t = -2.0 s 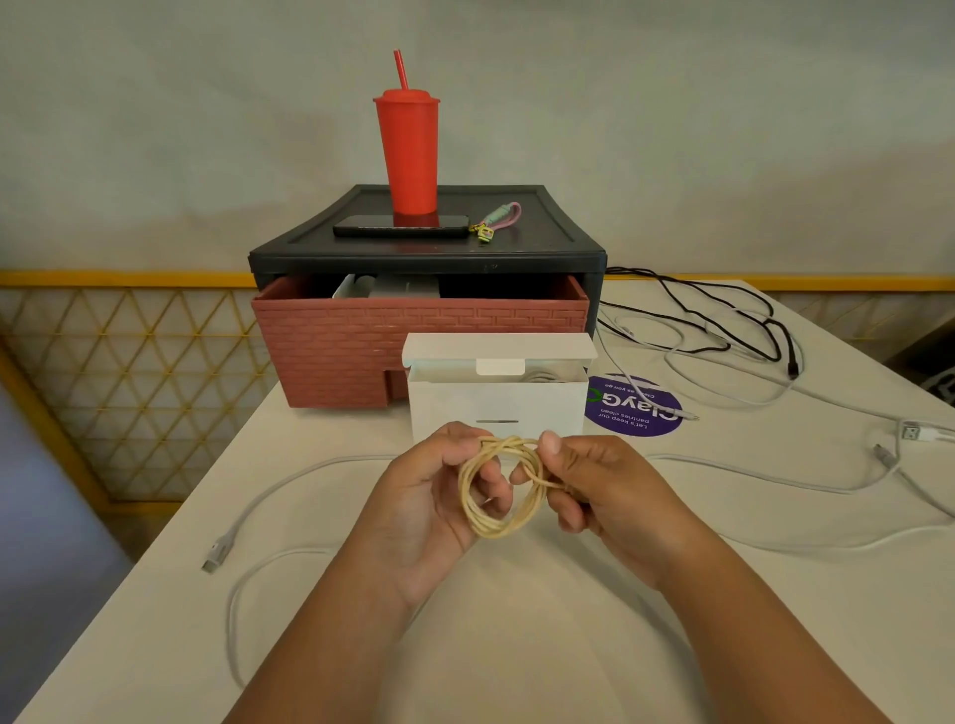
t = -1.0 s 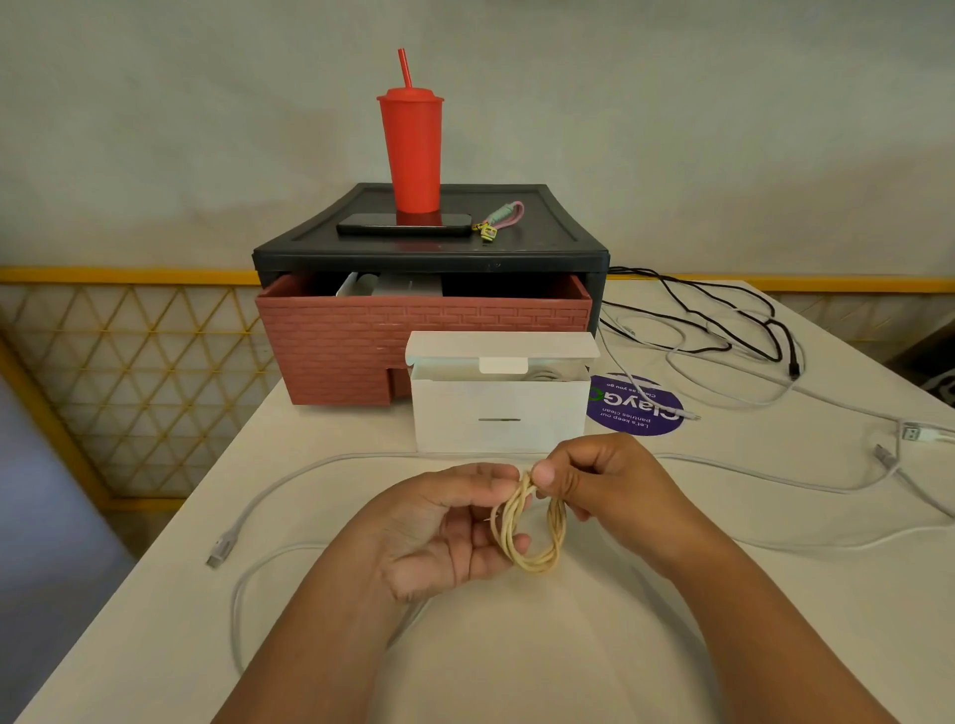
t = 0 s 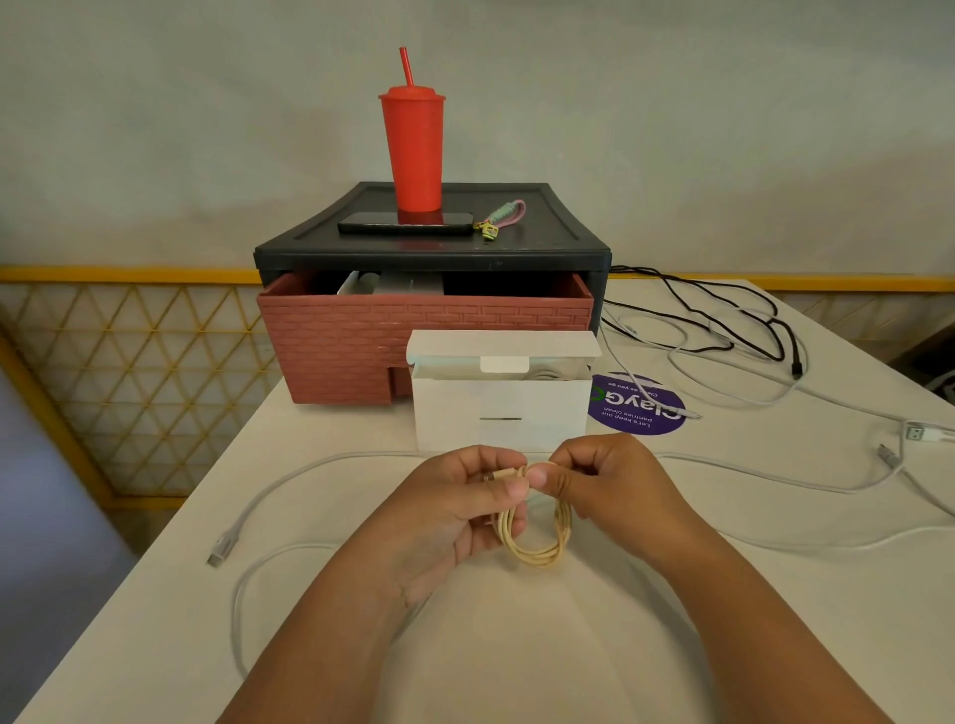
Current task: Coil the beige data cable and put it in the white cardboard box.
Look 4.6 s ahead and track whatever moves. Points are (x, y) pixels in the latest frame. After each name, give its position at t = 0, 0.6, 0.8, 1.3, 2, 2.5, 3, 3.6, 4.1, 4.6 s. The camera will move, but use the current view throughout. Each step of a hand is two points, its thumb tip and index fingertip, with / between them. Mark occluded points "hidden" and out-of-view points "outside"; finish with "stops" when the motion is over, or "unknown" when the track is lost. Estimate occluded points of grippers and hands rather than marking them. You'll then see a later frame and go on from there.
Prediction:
beige data cable: (533, 519) (525, 485) (521, 490) (511, 468) (541, 482) (532, 508) (527, 510) (525, 502) (526, 518) (517, 520)
left hand: (538, 494)/(533, 473) (510, 454)/(531, 438) (506, 458)/(535, 444) (489, 447)/(510, 415) (517, 466)/(534, 441) (508, 442)/(518, 467) (499, 438)/(512, 461) (495, 432)/(510, 455) (518, 450)/(523, 466) (517, 469)/(522, 482)
right hand: (516, 466)/(542, 494) (548, 434)/(549, 474) (550, 446)/(549, 481) (553, 470)/(525, 440) (566, 422)/(552, 446) (530, 437)/(499, 440) (517, 456)/(504, 448) (515, 460)/(531, 464) (525, 483)/(535, 480) (523, 500)/(533, 480)

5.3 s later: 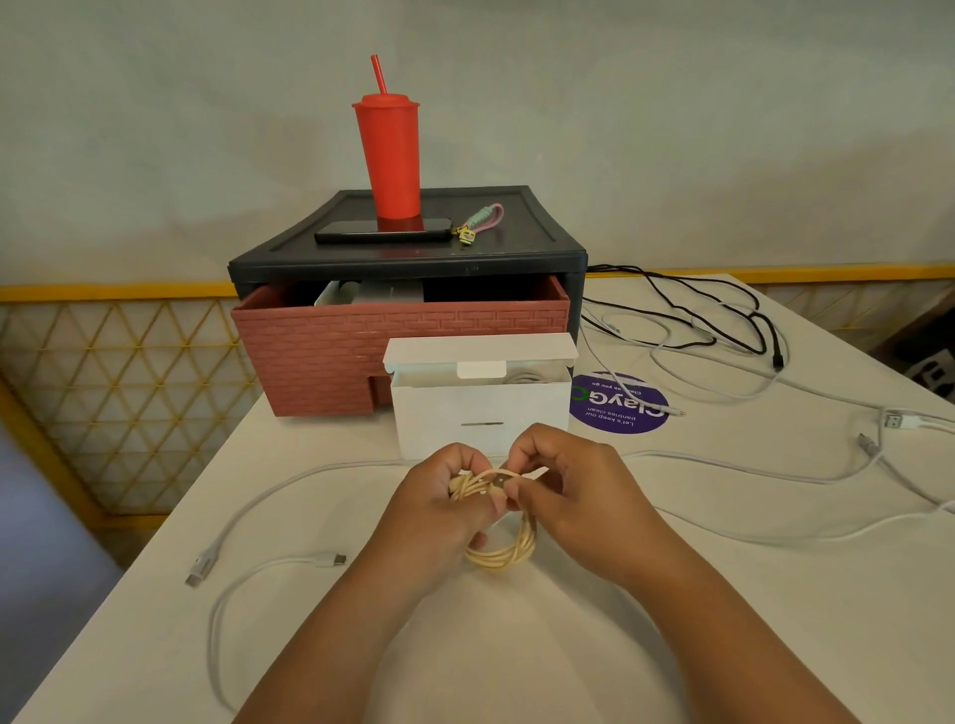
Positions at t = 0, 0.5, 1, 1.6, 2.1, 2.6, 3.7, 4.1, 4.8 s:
beige data cable: (500, 522) (499, 530) (502, 520) (508, 531) (512, 525) (508, 498) (595, 582) (592, 586) (585, 592)
left hand: (507, 495)/(496, 488) (501, 504)/(492, 491) (483, 491)/(490, 480) (494, 480)/(508, 468) (498, 477)/(517, 459) (482, 457)/(505, 422) (639, 646)/(606, 497) (429, 406)/(409, 374) (421, 396)/(408, 353)
right hand: (506, 481)/(503, 483) (510, 494)/(502, 487) (496, 499)/(499, 474) (508, 483)/(509, 471) (519, 448)/(510, 472) (535, 430)/(520, 442) (629, 448)/(622, 455) (606, 427)/(600, 402) (593, 572)/(581, 531)

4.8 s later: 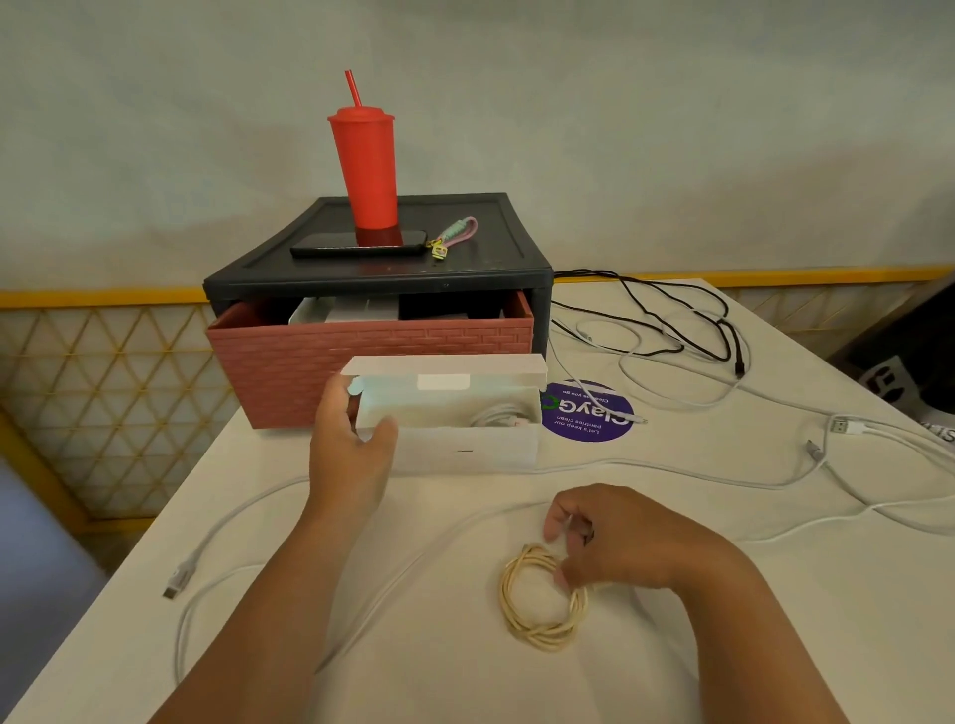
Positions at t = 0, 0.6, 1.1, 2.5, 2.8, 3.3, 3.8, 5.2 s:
beige data cable: (543, 597) (546, 594) (480, 444) (411, 417) (408, 418) hidden hidden hidden
white cardboard box: (446, 415) (454, 420) (486, 417) (456, 425) (457, 440) (469, 459) (475, 470) (485, 483)
left hand: (391, 412)/(377, 372) (396, 438)/(364, 376) (436, 448)/(402, 378) (384, 426)/(347, 357) (382, 430)/(361, 372) (398, 445)/(394, 400) (421, 468)/(413, 424) (423, 484)/(430, 431)
right hand: (550, 578)/(540, 540) (545, 562)/(534, 543) (523, 437)/(516, 431) (526, 437)/(546, 370) (521, 432)/(539, 384) (525, 445)/(560, 372) (492, 452)/(539, 393) (509, 445)/(545, 422)

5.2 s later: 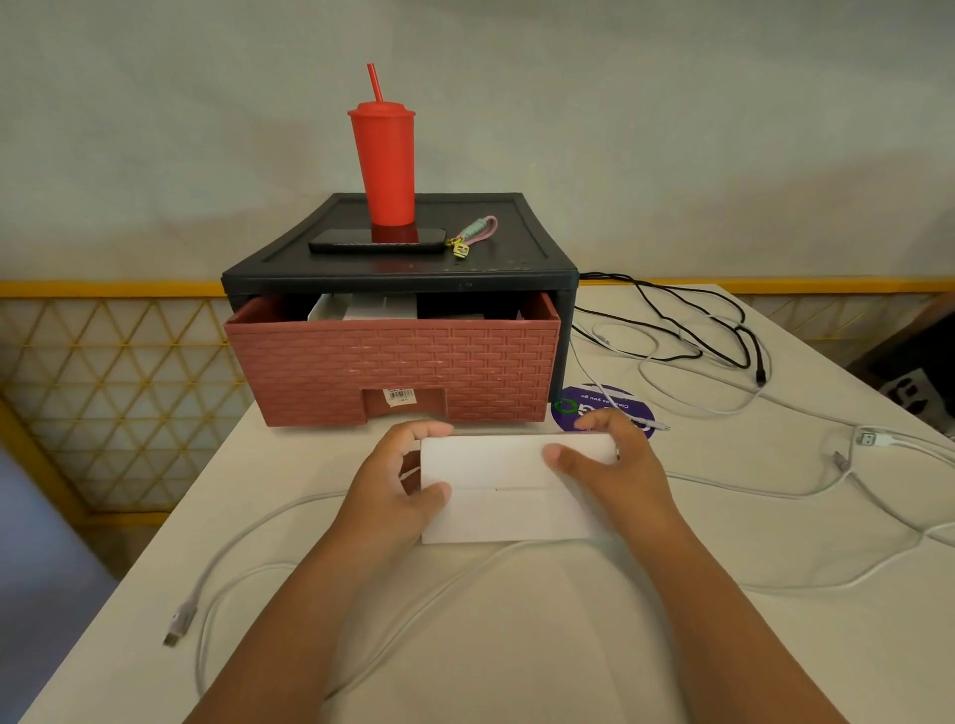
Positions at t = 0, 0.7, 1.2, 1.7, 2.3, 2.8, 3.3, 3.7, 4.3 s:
white cardboard box: (515, 488) (471, 449) (496, 466) (644, 397) (661, 473) (643, 476) (643, 476) (643, 476) (686, 509)
red woven-pattern plastic drawer: (397, 367) (397, 367) (397, 367) (397, 367) (397, 367) (391, 357) (380, 384) (361, 463) (379, 513)
left hand: (445, 487)/(454, 433) (451, 416)/(392, 391) (477, 451)/(467, 389) (500, 459)/(502, 430) (397, 417)/(404, 410) (363, 362)/(394, 387) (355, 387)/(395, 393) (325, 460)/(375, 459) (343, 544)/(364, 548)
right hand: (535, 449)/(572, 426) (508, 468)/(515, 437) (500, 502)/(473, 413) (610, 426)/(635, 348) (633, 475)/(688, 414) (524, 314)/(545, 261) (502, 280)/(528, 278) (505, 274)/(530, 267) (618, 447)/(656, 405)

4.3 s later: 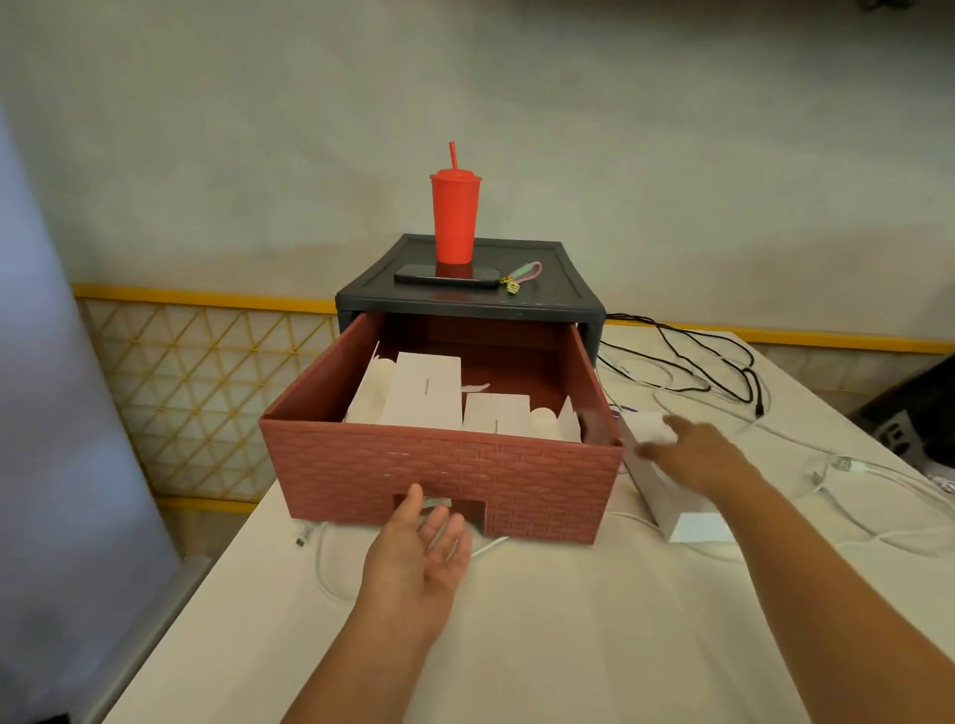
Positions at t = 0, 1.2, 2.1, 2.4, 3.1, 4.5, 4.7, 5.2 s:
white cardboard box: (671, 481) (568, 421) (500, 379) (509, 372) (520, 371) (536, 347) (539, 343) (549, 332)
left hand: (427, 483)/(437, 493) (597, 404)/(576, 390) (482, 362)/(484, 373) (489, 362)/(487, 371) (512, 373)/(492, 373) (555, 397)/(552, 396) (552, 389)/(549, 385) (508, 440)/(516, 433)
right hand: (627, 445)/(661, 418) (551, 458)/(618, 354) (563, 355)/(577, 303) (554, 353)/(567, 307) (572, 357)/(564, 318) (561, 362)/(562, 319) (561, 356)/(563, 318) (574, 376)/(565, 380)

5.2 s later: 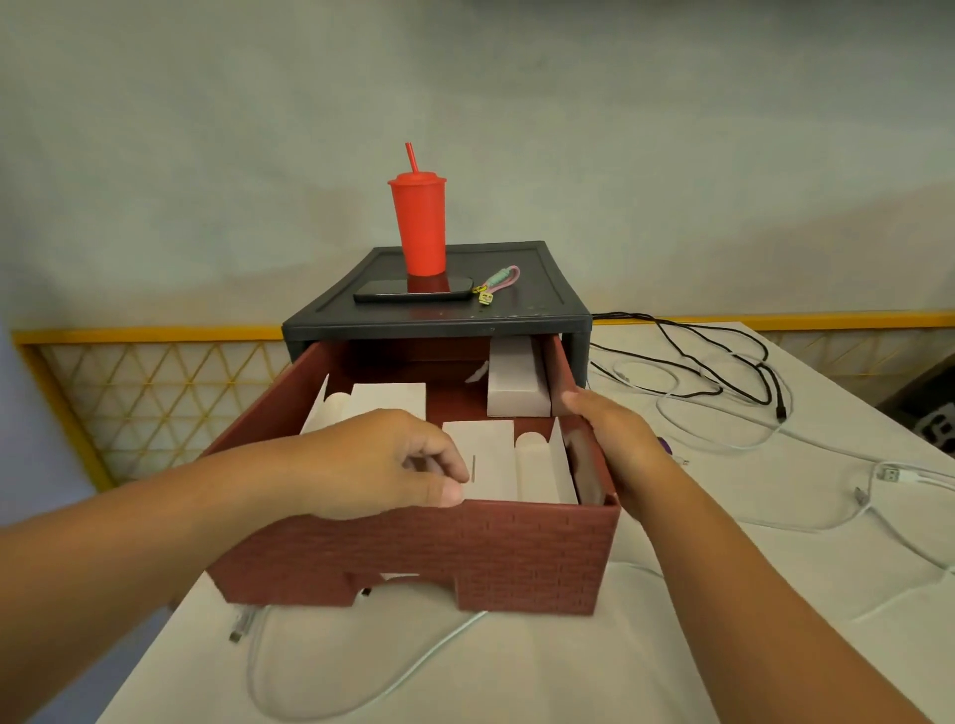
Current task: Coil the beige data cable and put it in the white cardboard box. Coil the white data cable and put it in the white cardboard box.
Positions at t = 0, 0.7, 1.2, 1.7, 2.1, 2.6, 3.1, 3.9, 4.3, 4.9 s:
red woven-pattern plastic drawer: (418, 530) (420, 468) (437, 418) (438, 411) (440, 401) stops
white data cable: (627, 564) (627, 564) (627, 564) (627, 564) (627, 564) (522, 583) (525, 544) (552, 447) (604, 478) (478, 505)
left hand: (472, 497)/(483, 486) (436, 447)/(425, 461) (447, 393)/(440, 398) (454, 391)/(459, 331) (454, 383)/(457, 328) (495, 474)/(499, 441) (525, 535)/(533, 530) (417, 449)/(393, 493) (488, 476)/(473, 504) (344, 435)/(347, 418)
right hand: (559, 400)/(550, 403) (576, 527)/(557, 508) (572, 524)/(567, 485) (570, 523)/(565, 483) (570, 521)/(564, 482) (513, 556)/(523, 542) (505, 562)/(521, 558) (701, 444)/(698, 449) (511, 482)/(521, 496) (496, 519)/(521, 531)

